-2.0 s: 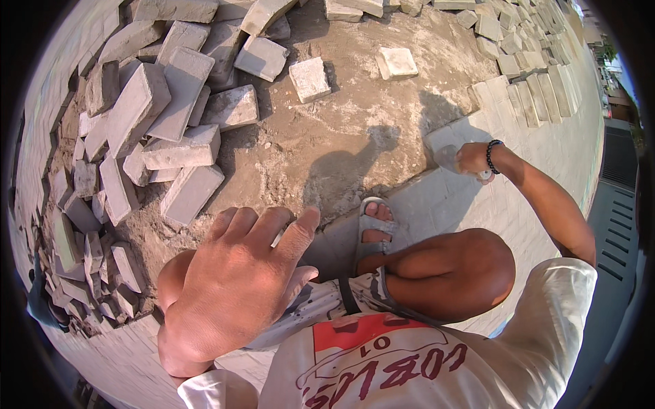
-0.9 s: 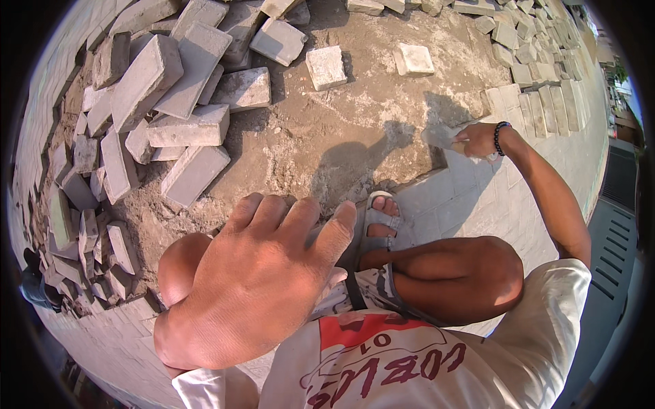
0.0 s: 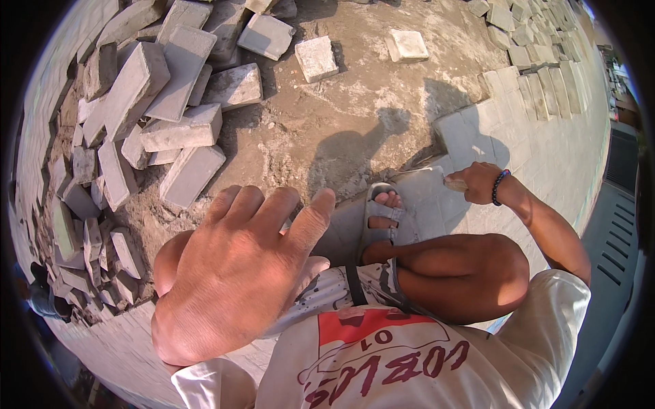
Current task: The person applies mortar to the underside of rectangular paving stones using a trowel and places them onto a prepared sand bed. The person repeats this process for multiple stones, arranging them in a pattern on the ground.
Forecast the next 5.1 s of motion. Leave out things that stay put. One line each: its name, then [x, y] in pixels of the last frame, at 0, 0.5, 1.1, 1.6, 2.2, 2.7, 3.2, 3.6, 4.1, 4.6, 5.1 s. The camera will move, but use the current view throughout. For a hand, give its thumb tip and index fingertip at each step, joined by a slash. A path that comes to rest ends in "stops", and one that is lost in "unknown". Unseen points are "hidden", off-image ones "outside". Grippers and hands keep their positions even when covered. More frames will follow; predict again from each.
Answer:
steel trowel with wooden handle: [435, 174] [448, 204] [380, 180] [373, 183] [360, 185] [355, 189] [343, 198] [326, 205] [298, 196] [269, 213] [233, 197]
left hand: [301, 272]/[323, 198] [290, 244]/[290, 182] [277, 279]/[265, 207] [288, 288]/[257, 219] [282, 305]/[239, 240] [269, 319]/[225, 261] [270, 335]/[224, 280] [263, 343]/[223, 295] [263, 351]/[214, 304] [239, 368]/[169, 331] [156, 401]/[135, 383]
right hand: [473, 189]/[456, 181] [471, 225]/[471, 210] [423, 181]/[411, 168] [416, 183]/[408, 172] [403, 179]/[398, 169] [402, 194]/[398, 184] [382, 201]/[375, 187] [368, 211]/[364, 195] [346, 214]/[342, 198] [309, 213]/[291, 202] [279, 200]/[267, 180]

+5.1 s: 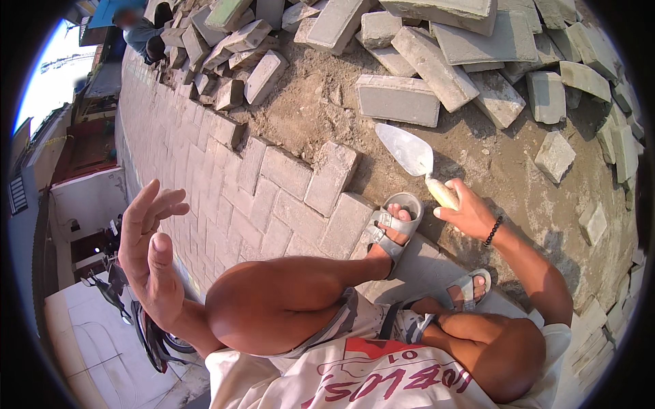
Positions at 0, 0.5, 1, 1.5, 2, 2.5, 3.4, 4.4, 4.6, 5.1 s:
steel trowel with wooden handle: [416, 160] [329, 204] [388, 156] [497, 223] [496, 228] [545, 244] [553, 262] [557, 264] [547, 259] [545, 266]
grey rectangular paving stone: [442, 9] [442, 9] [442, 9] [442, 9] outside [554, 129] [552, 207] [555, 232] stops
left hand: [163, 237]/[154, 183] [305, 233]/[299, 231] [316, 183]/[310, 174] [426, 40]/outside [431, 9]/outside [535, 153]/[566, 109] [546, 200]/[550, 157] [539, 236]/[557, 203] [539, 235]/[558, 201] [531, 229]/[547, 196]
right hand: [442, 208]/[448, 183] [354, 215]/[361, 209] [411, 190]/[413, 181] [493, 272]/[500, 258] [481, 270]/[492, 252] [515, 275]/[515, 271] [522, 276]/[526, 268] [527, 284]/[530, 281] [518, 287]/[524, 281] [523, 274]/[521, 275]

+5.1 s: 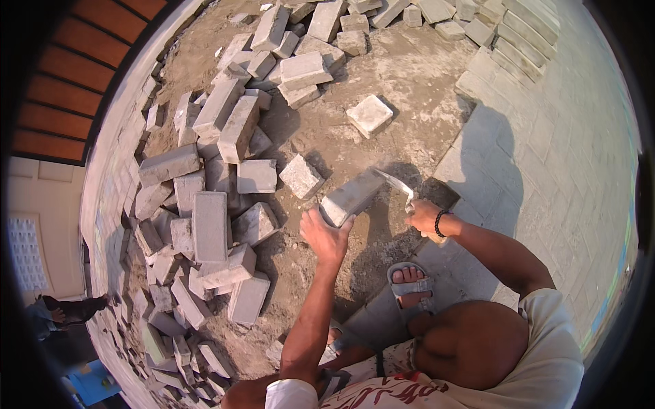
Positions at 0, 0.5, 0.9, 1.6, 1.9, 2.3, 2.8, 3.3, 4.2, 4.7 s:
steel trowel with wooden handle: [401, 187] [379, 184] [394, 187] [371, 210] [396, 180] [379, 211] [386, 204] [350, 260] [352, 239] [379, 227]
grey rectangular paving stone: [353, 196] [344, 205] [346, 204] [346, 207] [333, 225] [340, 221] [343, 218] [313, 213] [323, 218] [317, 223]
left hand: [351, 219]/[318, 207] [344, 232]/[315, 222] [348, 228]/[318, 221] [347, 233]/[318, 225] [326, 254]/[295, 242] [334, 249]/[317, 224] [337, 245]/[314, 222] [294, 229]/[309, 219] [304, 243]/[321, 232] [298, 230]/[316, 216]
right hand: [402, 220]/[410, 216] [394, 226]/[398, 215] [402, 226]/[408, 217] [395, 244]/[399, 230] [404, 216]/[408, 209] [386, 246]/[393, 242] [390, 240]/[397, 239] [392, 266]/[388, 255] [388, 239]/[385, 226] [395, 242]/[393, 228]

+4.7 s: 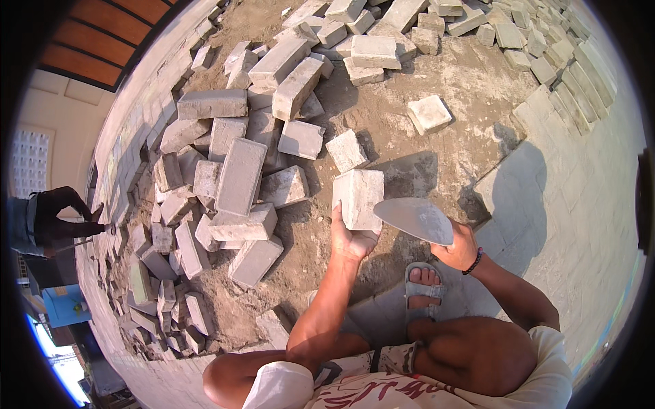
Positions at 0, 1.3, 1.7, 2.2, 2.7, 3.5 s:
steel trowel with wooden handle: [420, 221] [421, 171] [443, 167] [439, 165] [447, 159] [451, 210]
grey rectangular paving stone: [358, 199] [363, 205] [358, 214] [374, 215] [378, 210] [402, 221]
left hand: [336, 202]/[357, 193] [344, 203]/[364, 198] [350, 208]/[361, 204] [356, 232]/[372, 222] [377, 234]/[366, 215] [377, 261]/[387, 227]
right hand: [431, 241]/[432, 227] [443, 211]/[447, 197] [458, 210]/[460, 197] [442, 210]/[443, 199] [458, 202]/[459, 195] [490, 228]/[491, 218]

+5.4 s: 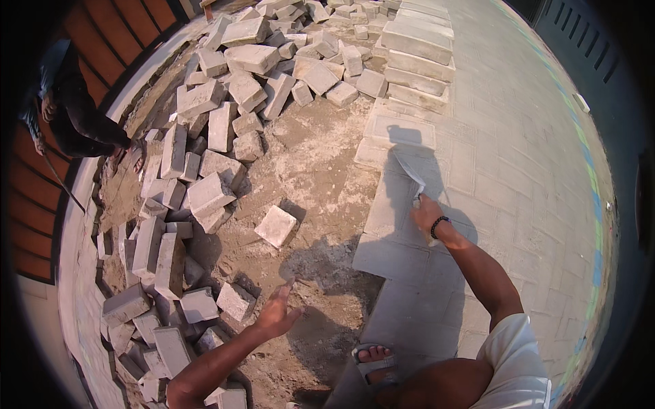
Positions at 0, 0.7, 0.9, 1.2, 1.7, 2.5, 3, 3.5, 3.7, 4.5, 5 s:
steel trowel with wooden handle: [413, 178] [437, 156] [419, 154] [391, 177] [375, 224] [278, 325] [284, 373] [274, 346] [286, 329] [294, 321] [275, 349]
smooth grey rectangular paving stone: [174, 351] [174, 351] [174, 351] [174, 351] [181, 356] [258, 367] [262, 371] [260, 369] [265, 370] [285, 365] [286, 369]
left hand: [302, 312]/[289, 280] [227, 399]/[210, 382] [215, 398]/[198, 393] [215, 370]/[178, 368] [195, 373]/[163, 359] [266, 378]/[228, 379] [266, 390]/[238, 388] [255, 381]/[238, 382] [254, 382]/[243, 380] [305, 385]/[270, 381] [307, 384]/[273, 377]
right hand: [414, 213]/[420, 208] [424, 168]/[425, 171] [416, 174]/[417, 173] [398, 211]/[396, 204] [391, 255]/[388, 247] [313, 357]/[312, 338] [320, 386]/[312, 371] [313, 362]/[306, 348] [316, 353]/[312, 338] [329, 343]/[330, 329] [317, 380]/[317, 363]

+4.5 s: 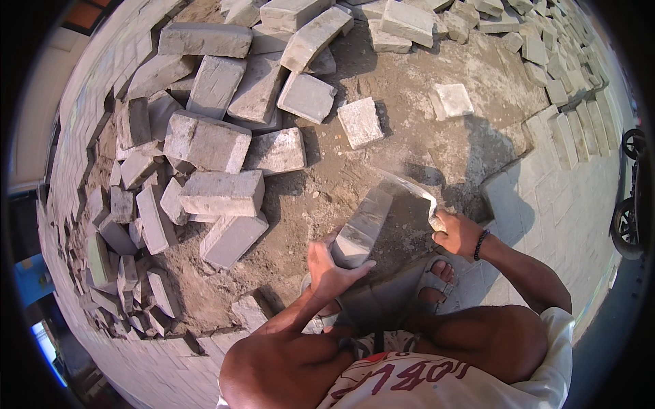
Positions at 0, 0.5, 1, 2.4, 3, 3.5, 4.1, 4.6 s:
steel trowel with wooden handle: [412, 188] [389, 203] [398, 195] [396, 235] [409, 195] [396, 217] [369, 228] [404, 206]
smooth grey rectangular paving stone: [363, 227] [364, 233] [368, 228] [369, 225] [342, 231] [333, 234] [339, 225] [320, 228]
left hand: [367, 263]/[328, 235] [374, 264]/[340, 233] [372, 264]/[340, 232] [378, 257]/[344, 231] [323, 265]/[299, 236] [319, 263]/[316, 226] [334, 252]/[311, 223] [326, 246]/[299, 211]
right hand: [435, 234]/[440, 222] [418, 266]/[420, 247] [418, 245]/[423, 235] [426, 285]/[425, 265] [416, 243]/[421, 230] [405, 261]/[407, 253] [395, 278]/[399, 258] [413, 244]/[415, 231]

